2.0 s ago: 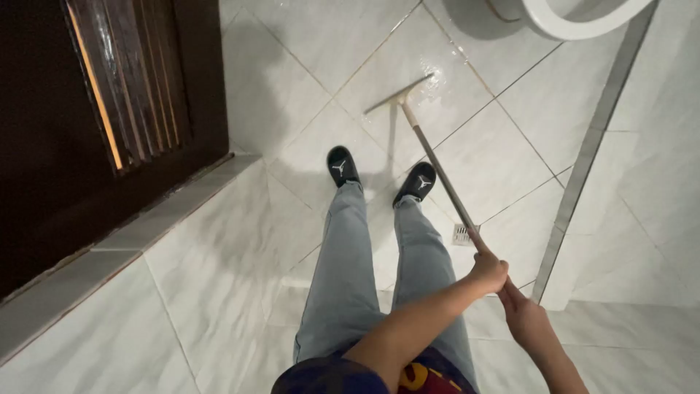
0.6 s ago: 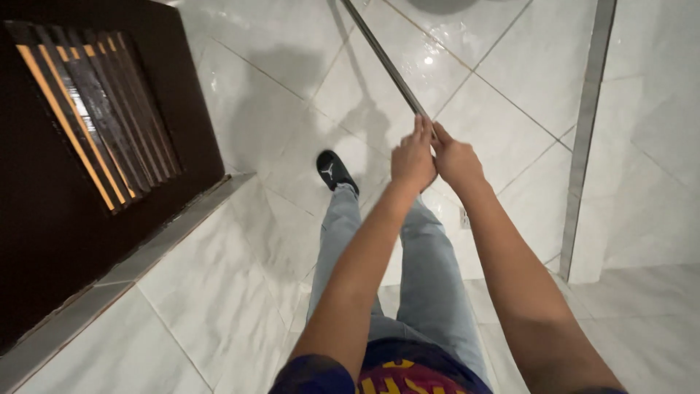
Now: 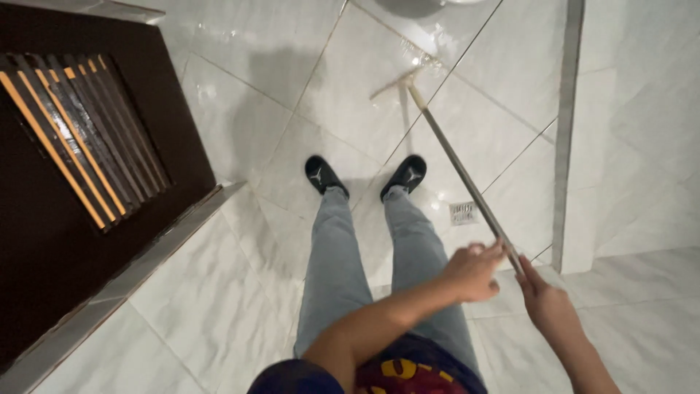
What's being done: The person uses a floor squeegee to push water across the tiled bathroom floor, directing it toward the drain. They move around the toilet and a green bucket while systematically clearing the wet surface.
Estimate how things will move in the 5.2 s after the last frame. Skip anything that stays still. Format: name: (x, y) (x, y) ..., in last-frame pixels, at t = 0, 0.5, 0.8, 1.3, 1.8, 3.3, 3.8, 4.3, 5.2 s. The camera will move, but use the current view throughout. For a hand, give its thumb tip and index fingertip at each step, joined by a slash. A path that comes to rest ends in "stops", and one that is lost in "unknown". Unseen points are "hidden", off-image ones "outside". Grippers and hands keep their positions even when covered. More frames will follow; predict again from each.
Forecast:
floor squeegee with metal pole and cream grip: (472, 190) (376, 156) (450, 197) (363, 177) (493, 185) (360, 105) (378, 134) (350, 123) (402, 165)
left hand: (494, 284)/(508, 245) (416, 202)/(404, 164) (516, 260)/(525, 228) (409, 214)/(405, 192) (563, 257)/(564, 239) (390, 171)/(390, 148) (386, 214)/(392, 200) (368, 190)/(368, 178) (388, 234)/(398, 219)
right hand: (521, 281)/(521, 260) (417, 195)/(407, 174) (520, 268)/(518, 247) (420, 219)/(411, 203) (579, 277)/(578, 252) (390, 172)/(394, 157) (379, 244)/(394, 219) (373, 220)/(378, 218) (403, 276)/(412, 273)

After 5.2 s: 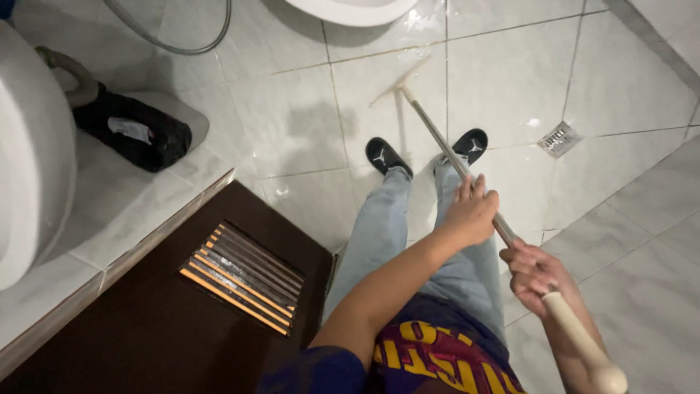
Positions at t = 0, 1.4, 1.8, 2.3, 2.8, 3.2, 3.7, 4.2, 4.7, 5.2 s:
floor squeegee with metal pole and cream grip: (459, 166) (366, 152) (448, 169) (494, 184) (585, 207) (518, 193) (609, 211) (525, 208) (595, 223) (588, 229)
left hand: (489, 224)/(488, 207) (372, 149)/(353, 152) (455, 174)/(430, 172) (490, 190)/(471, 182) (586, 213)/(559, 202) (506, 192)/(487, 187) (619, 219)/(585, 209) (517, 206)/(500, 204) (598, 232)/(581, 219) (598, 244)/(573, 231)
right hand: (523, 257)/(530, 250) (397, 190)/(389, 177) (497, 221)/(498, 220) (547, 249)/(554, 255) (653, 278)/(646, 271) (586, 267)/(588, 276) (683, 298)/(698, 305) (605, 268)/(625, 280) (665, 309)/(661, 304) (669, 310)/(666, 309)

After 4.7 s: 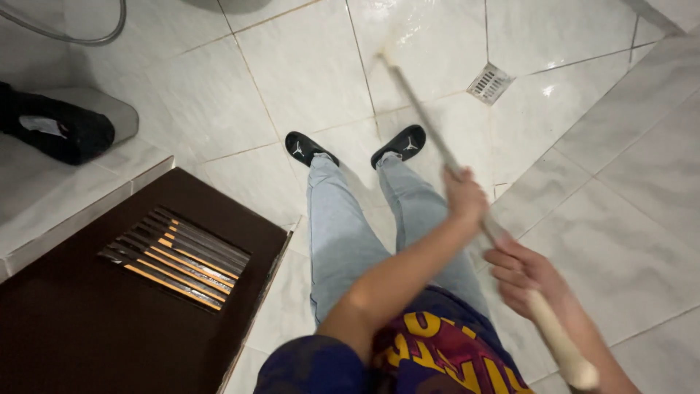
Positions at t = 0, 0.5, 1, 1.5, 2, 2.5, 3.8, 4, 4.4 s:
floor squeegee with metal pole and cream grip: (448, 160) (455, 169) (370, 142) (484, 158) (360, 84) (470, 134) outside outside outside
left hand: (463, 170)/(452, 160) (472, 185)/(456, 175) (387, 149)/(376, 147) (507, 173)/(480, 162) (371, 90)/(361, 86) (482, 151)/(457, 134) (373, 22)/(360, 19) outside outside
right hand: (504, 243)/(500, 238) (522, 245)/(518, 245) (423, 193)/(441, 206) (541, 253)/(547, 255) (406, 171)/(411, 179) (532, 249)/(536, 259) (392, 76)/(392, 83) (374, 31)/(377, 60) (361, 43)/(370, 50)

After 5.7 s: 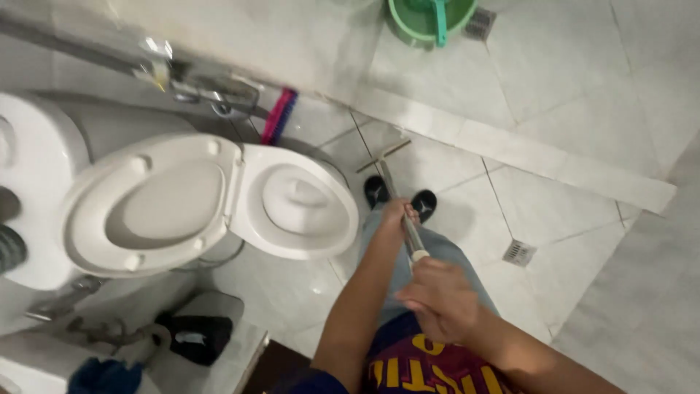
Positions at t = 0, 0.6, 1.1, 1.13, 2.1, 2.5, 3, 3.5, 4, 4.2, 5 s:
floor squeegee with metal pole and cream grip: (398, 208) (396, 169) (497, 110) (499, 109) outside outside outside outside (568, 38) (518, 108) (488, 156)
left hand: (407, 199)/(404, 205) (404, 171)/(391, 179) (462, 109)/(469, 121) (467, 106)/(471, 114) outside unknown
right hand: (404, 293)/(397, 294) (404, 182)/(392, 181) (682, 108)/(644, 121) (675, 81)/(634, 112) outside unknown

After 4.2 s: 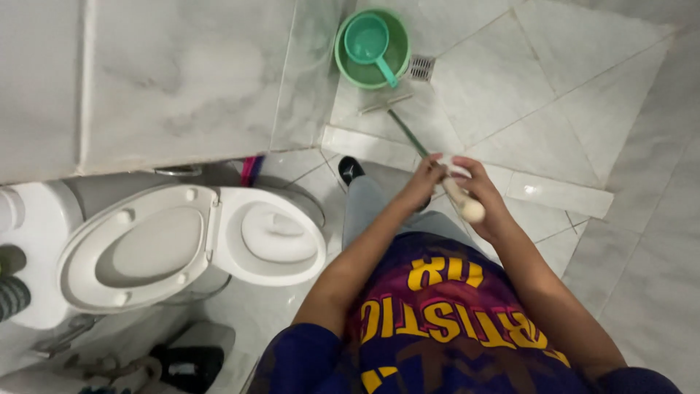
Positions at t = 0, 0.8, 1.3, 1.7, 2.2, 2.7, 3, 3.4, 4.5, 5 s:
floor squeegee with metal pole and cream grip: (421, 150) (422, 185) (423, 188) (402, 180) (385, 163) (408, 207) (396, 228) (371, 216) (294, 169) (304, 162)
left hand: (445, 165)/(442, 155) (430, 192)/(424, 194) (435, 199)/(431, 200) (414, 186)/(407, 185) (399, 168)/(392, 168) (419, 199)/(424, 207) (408, 216)/(416, 221) (385, 204)/(389, 207) (309, 149)/(307, 148) (323, 142)/(327, 139)
right hand: (455, 183)/(451, 169) (430, 213)/(433, 199) (432, 220)/(436, 217) (413, 203)/(416, 207) (393, 185)/(390, 185) (460, 252)/(449, 240) (485, 281)/(464, 255) (398, 235)/(401, 234) (288, 170)/(282, 158) (296, 160)/(297, 154)

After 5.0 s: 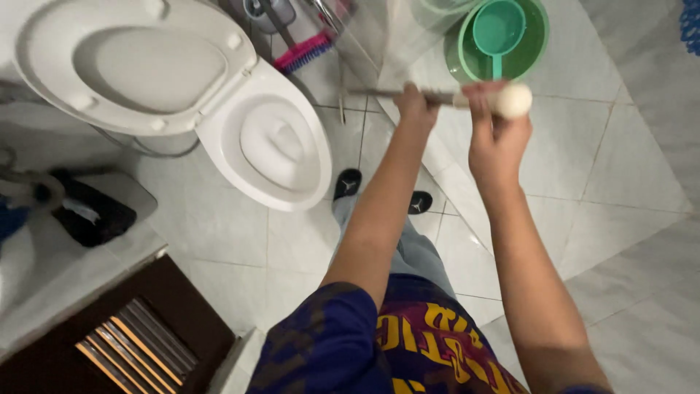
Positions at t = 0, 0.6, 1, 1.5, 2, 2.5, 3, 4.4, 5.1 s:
floor squeegee with metal pole and cream grip: (407, 96) (376, 166) (421, 192) (422, 293) (399, 309) (381, 307) (388, 312) (365, 249) (415, 323)
left hand: (412, 87)/(415, 87) (383, 165)/(386, 169) (425, 200)/(418, 187) (423, 280)/(419, 276) (394, 280)/(393, 269) (376, 286)/(376, 280) (383, 287)/(383, 281) (364, 222)/(355, 210) (406, 317)/(405, 298)
right hand: (472, 95)/(478, 89) (373, 170)/(390, 179) (431, 217)/(438, 236) (447, 366)/(441, 382) outside outside outside (371, 334)/(365, 338) outside

